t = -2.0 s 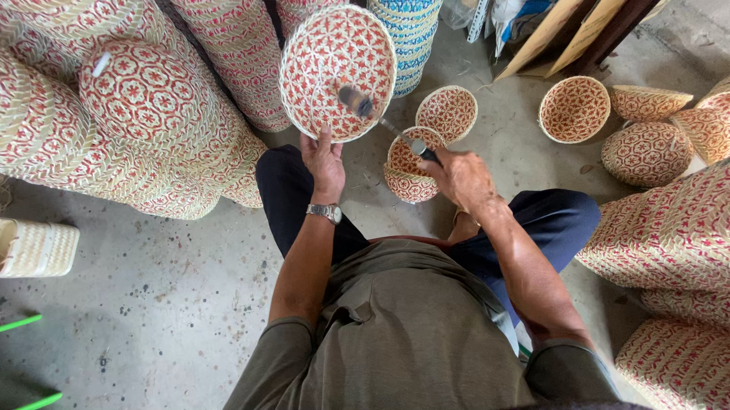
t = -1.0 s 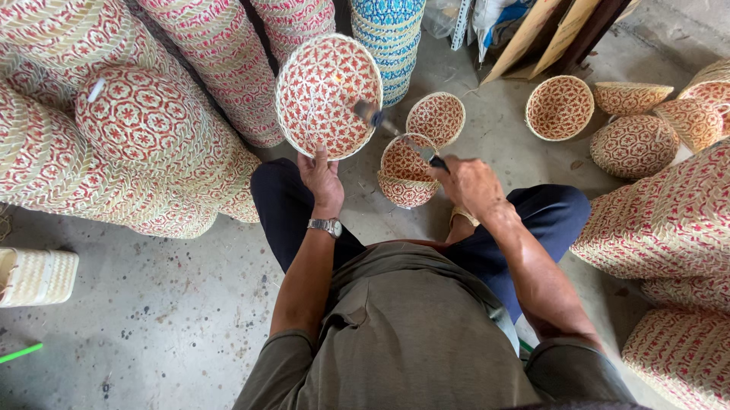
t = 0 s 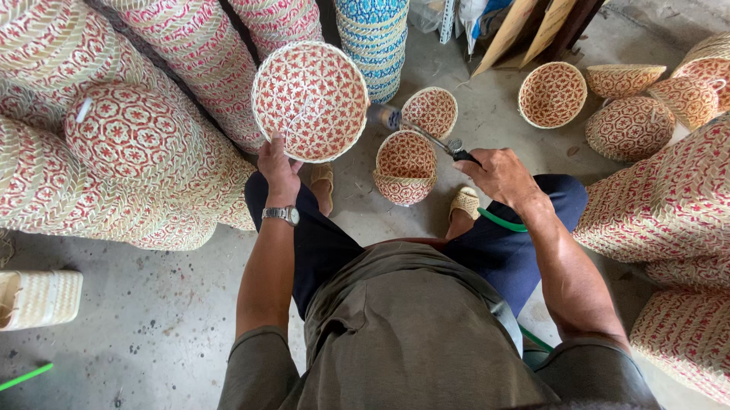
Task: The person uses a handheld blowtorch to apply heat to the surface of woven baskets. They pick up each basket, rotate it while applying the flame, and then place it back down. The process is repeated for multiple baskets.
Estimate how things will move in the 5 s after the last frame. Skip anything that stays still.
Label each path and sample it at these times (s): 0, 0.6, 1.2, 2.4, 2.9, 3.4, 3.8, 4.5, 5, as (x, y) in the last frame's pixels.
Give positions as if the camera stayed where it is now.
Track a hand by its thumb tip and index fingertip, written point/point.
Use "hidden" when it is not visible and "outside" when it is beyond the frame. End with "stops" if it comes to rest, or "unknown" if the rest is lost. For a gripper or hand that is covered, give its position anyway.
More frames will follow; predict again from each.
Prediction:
handheld blowtorch with green hose: (427, 134) (434, 125) (421, 115) (435, 91) (442, 91) (440, 123) (442, 111) (483, 85) (470, 88)
red-patterned woven dome basket: (310, 101) (319, 116) (342, 128) (388, 151) (376, 144) (304, 110) (287, 110) (115, 126) (119, 131)
left hand: (275, 134)/(277, 132) (278, 130)/(281, 130) (299, 133)/(302, 138) (341, 135)/(320, 135) (349, 163)/(351, 157) (260, 135)/(263, 121) (249, 137)/(248, 126) (99, 172)/(95, 165) (129, 133)/(71, 143)
right hand: (458, 168)/(473, 175) (462, 154)/(479, 167) (448, 145)/(461, 148) (436, 146)/(451, 151) (464, 131)/(470, 151) (472, 151)/(486, 174) (466, 147)/(475, 169) (500, 126)/(499, 144) (490, 129)/(490, 144)

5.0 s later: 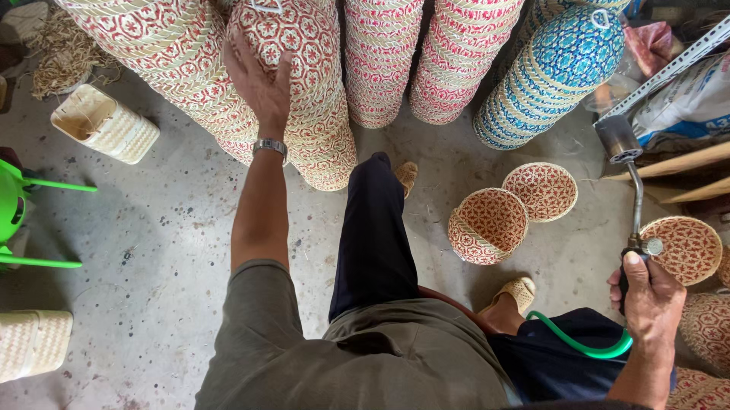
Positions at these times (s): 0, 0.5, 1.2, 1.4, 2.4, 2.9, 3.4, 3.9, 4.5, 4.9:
handheld blowtorch with green hose: (638, 205) (689, 198) (648, 197) (641, 191) (626, 194) (601, 197) (585, 193) (624, 191) (569, 220) (541, 225)
red-patterned woven dome basket: (279, 46) (264, 41) stops
red-patterned woven dome basket: (474, 244) (474, 244) (472, 238) (468, 245) (538, 201) (522, 219) (470, 273) (455, 178) (432, 137) (422, 117)
red-patterned woven dome basket: (493, 220) (493, 220) (488, 216) (477, 224) (501, 163) (481, 188) (518, 228) (489, 274) stops
left hand: (286, 53)/(237, 35) (377, 97)/(351, 62) (468, 259)/(486, 241) (461, 256)/(464, 255) (511, 187)/(512, 187) (504, 202)/(502, 196) (467, 266)/(455, 259) (431, 187)/(434, 173) (386, 98)/(382, 120) (358, 86)/(377, 90)
right hand: (630, 258)/(617, 271) (648, 248)/(644, 262) (607, 242)/(612, 252) (605, 240)/(612, 251) (579, 239)/(590, 256) (559, 242)/(573, 259) (556, 246)/(573, 250) (585, 233)/(589, 248) (571, 281)/(571, 286) (561, 286)/(562, 291)

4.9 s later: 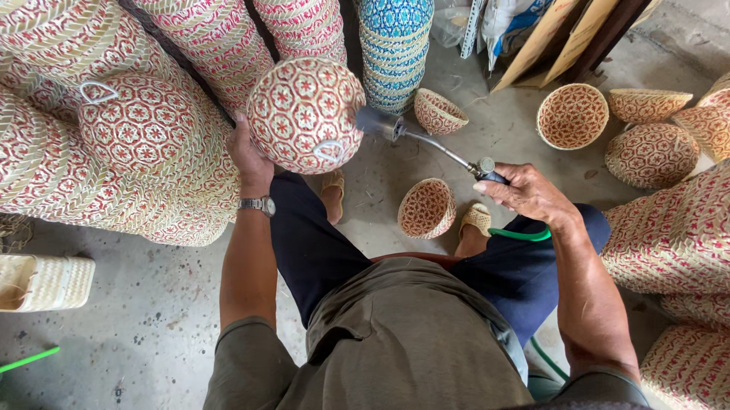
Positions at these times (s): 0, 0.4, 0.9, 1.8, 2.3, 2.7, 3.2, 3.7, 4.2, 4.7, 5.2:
handheld blowtorch with green hose: (440, 148) (445, 141) (440, 143) (441, 149) (431, 152) (443, 134) (442, 121) (428, 132) (425, 162) (437, 151) (466, 117)
red-patterned woven dome basket: (306, 115) (303, 111) (303, 105) (306, 103) (305, 100) (317, 107) (344, 121) (334, 115) (321, 104) (323, 109) (338, 113)
left hand: (236, 116)/(255, 112) (233, 122)/(253, 109) (240, 130)/(261, 111) (240, 112)/(258, 103) (253, 111)/(268, 120) (264, 110)/(282, 126) (307, 133)/(316, 136) (308, 133)/(315, 122) (287, 129)/(296, 125) (281, 138)/(292, 131) (283, 121)/(295, 113)
right hand: (479, 185)/(485, 189) (474, 185)/(481, 188) (470, 185)/(483, 190) (473, 188)/(483, 196) (465, 192)/(476, 196) (470, 175)/(479, 180) (465, 163)/(477, 164) (458, 175)/(470, 171) (457, 192)/(469, 186) (463, 188)/(473, 187) (490, 157)/(498, 169)

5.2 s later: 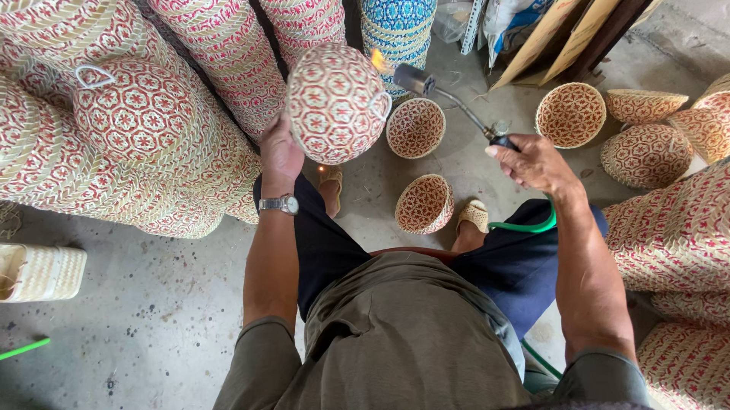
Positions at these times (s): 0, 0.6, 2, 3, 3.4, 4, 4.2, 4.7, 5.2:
handheld blowtorch with green hose: (465, 109) (452, 114) (456, 76) (490, 63) (493, 77) (459, 85) (427, 131) (404, 136) (393, 127)
red-patterned woven dome basket: (336, 104) (336, 74) (371, 78) (410, 104) (436, 158) (429, 174) (401, 133) (372, 117) (371, 120)
left hand: (281, 111)/(293, 103) (340, 111)/(341, 95) (361, 148)/(365, 137) (414, 171)/(426, 156) (375, 144)/(359, 120) (378, 160)/(378, 162) (355, 154)/(360, 150) (348, 163)/(351, 151) (351, 162)/(349, 154)
right hand: (488, 149)/(496, 162) (482, 158)/(495, 162) (470, 125)/(488, 135) (465, 118)/(476, 122) (483, 137)/(501, 141) (468, 140)/(484, 136) (460, 168)/(468, 168) (431, 173)/(442, 167) (424, 164)/(436, 162)

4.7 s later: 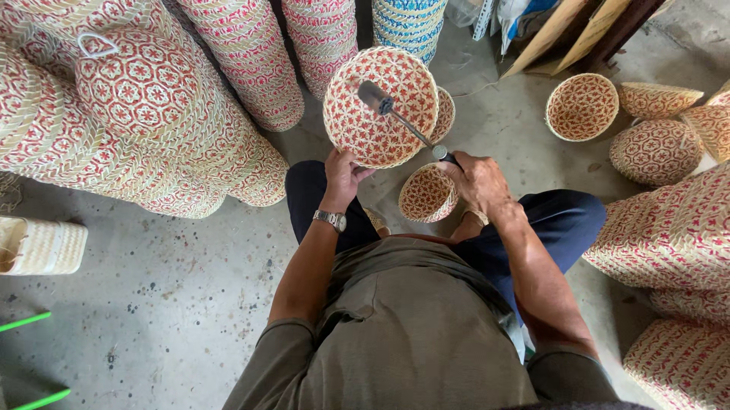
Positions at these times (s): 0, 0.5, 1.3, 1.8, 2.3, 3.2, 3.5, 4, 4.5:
handheld blowtorch with green hose: (412, 128) (402, 118) (413, 117) (422, 127) (436, 132) (457, 106) (462, 108) (506, 90) (508, 109)
red-patterned woven dome basket: (380, 107) (378, 110) (366, 88) (347, 56) (343, 49) (380, 86) (387, 90) (403, 119) (447, 159)
left hand: (353, 153)/(356, 140) (356, 152)/(354, 143) (350, 140)/(341, 131) (333, 113)/(320, 103) (330, 110)/(316, 98) (347, 125)/(346, 117) (350, 121)/(352, 116) (356, 136)/(362, 133) (420, 189)/(405, 155)
right hand: (438, 167)/(448, 161) (430, 157)/(443, 156) (431, 154)/(446, 158) (445, 163)/(457, 165) (458, 173)/(468, 177) (478, 149)/(487, 161) (476, 152)/(487, 159) (494, 146)/(504, 163) (491, 156)/(501, 165)

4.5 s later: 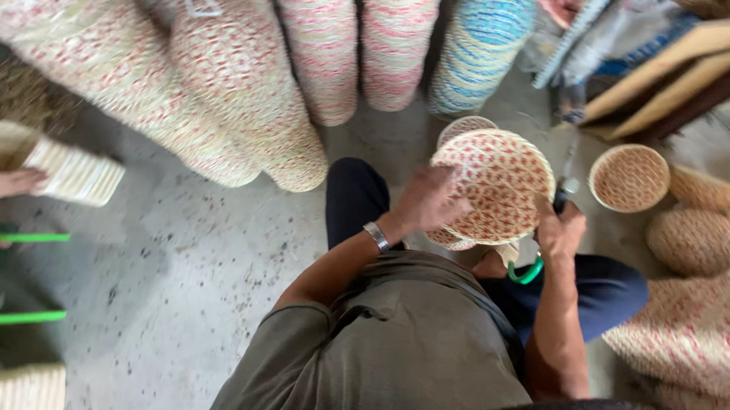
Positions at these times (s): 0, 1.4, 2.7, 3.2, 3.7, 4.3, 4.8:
handheld blowtorch with green hose: (569, 154) (560, 146) (557, 145) (564, 141) (619, 142) (589, 128) (592, 134)
red-patterned woven dome basket: (493, 187) (233, 43) hidden (224, 18) (200, 53) stops
left hand: (460, 209)/(454, 173) (175, 61)/(171, 61) unknown
right hand: (539, 194)/(546, 206) (536, 195)/(536, 210) (533, 193)/(533, 208) (541, 183)/(541, 199) (586, 177)/(583, 190) (558, 168)/(564, 182) (563, 172)/(566, 189)

